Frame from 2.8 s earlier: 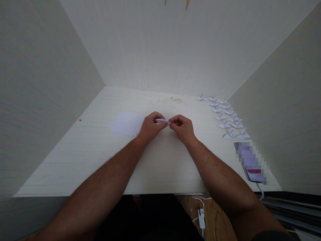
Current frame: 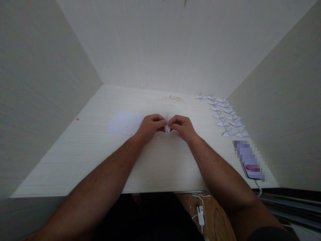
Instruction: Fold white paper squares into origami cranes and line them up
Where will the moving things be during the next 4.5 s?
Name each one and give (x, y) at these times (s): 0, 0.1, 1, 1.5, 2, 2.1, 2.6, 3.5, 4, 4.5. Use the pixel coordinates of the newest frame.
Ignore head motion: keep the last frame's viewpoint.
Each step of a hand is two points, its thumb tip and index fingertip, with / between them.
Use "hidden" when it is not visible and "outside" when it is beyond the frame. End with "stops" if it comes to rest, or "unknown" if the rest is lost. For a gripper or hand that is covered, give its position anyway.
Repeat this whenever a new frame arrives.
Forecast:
partly folded white paper crane: (167, 126) (168, 126) (166, 123) (167, 119) (169, 118) (169, 119) (167, 122) (168, 123) (168, 123) (168, 127)

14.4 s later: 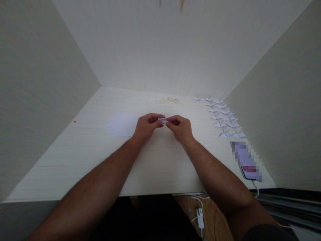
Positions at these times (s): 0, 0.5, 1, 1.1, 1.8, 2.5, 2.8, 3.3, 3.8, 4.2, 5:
partly folded white paper crane: (163, 121) (164, 122) (163, 122) (164, 122) (164, 122) (164, 122) (164, 122) (164, 125) (163, 128) (164, 130) (164, 127)
left hand: (165, 121)/(163, 117) (166, 122)/(165, 119) (166, 122)/(166, 120) (166, 122)/(166, 120) (166, 122)/(166, 122) (165, 120)/(165, 119) (164, 123)/(163, 119) (166, 125)/(163, 125) (165, 130)/(162, 129) (166, 133)/(163, 131) (165, 131)/(163, 128)
right hand: (166, 123)/(166, 121) (165, 123)/(167, 123) (167, 122)/(167, 123) (165, 122)/(167, 123) (166, 122)/(167, 124) (167, 123)/(166, 119) (165, 123)/(166, 120) (166, 125)/(167, 124) (166, 128)/(165, 128) (166, 130)/(166, 130) (166, 126)/(167, 126)

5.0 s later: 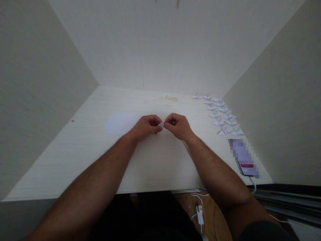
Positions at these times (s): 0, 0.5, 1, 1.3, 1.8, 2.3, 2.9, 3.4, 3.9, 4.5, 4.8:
left hand: (163, 129)/(161, 126) (161, 123)/(162, 122) (163, 124)/(162, 123) (164, 125)/(163, 123) (165, 125)/(163, 123) (164, 124)/(163, 123) (162, 123)/(161, 118) (163, 121)/(160, 118) (163, 123)/(159, 120) (164, 124)/(160, 121) (164, 124)/(163, 120)
right hand: (164, 124)/(165, 124) (163, 123)/(167, 124) (165, 123)/(166, 124) (165, 123)/(166, 124) (166, 122)/(165, 124) (163, 123)/(165, 123) (169, 119)/(169, 117) (164, 121)/(169, 120) (166, 121)/(167, 122) stops

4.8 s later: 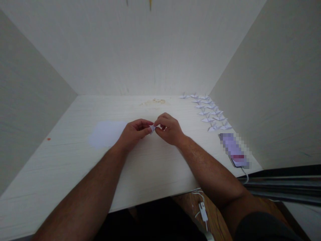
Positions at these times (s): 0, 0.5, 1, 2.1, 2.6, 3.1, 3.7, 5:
left hand: (154, 130)/(152, 125) (154, 131)/(153, 132) (154, 129)/(151, 128) (153, 129)/(151, 128) (154, 129)/(153, 128) (153, 128)/(151, 130) (152, 128)/(151, 130) (152, 125)/(150, 122)

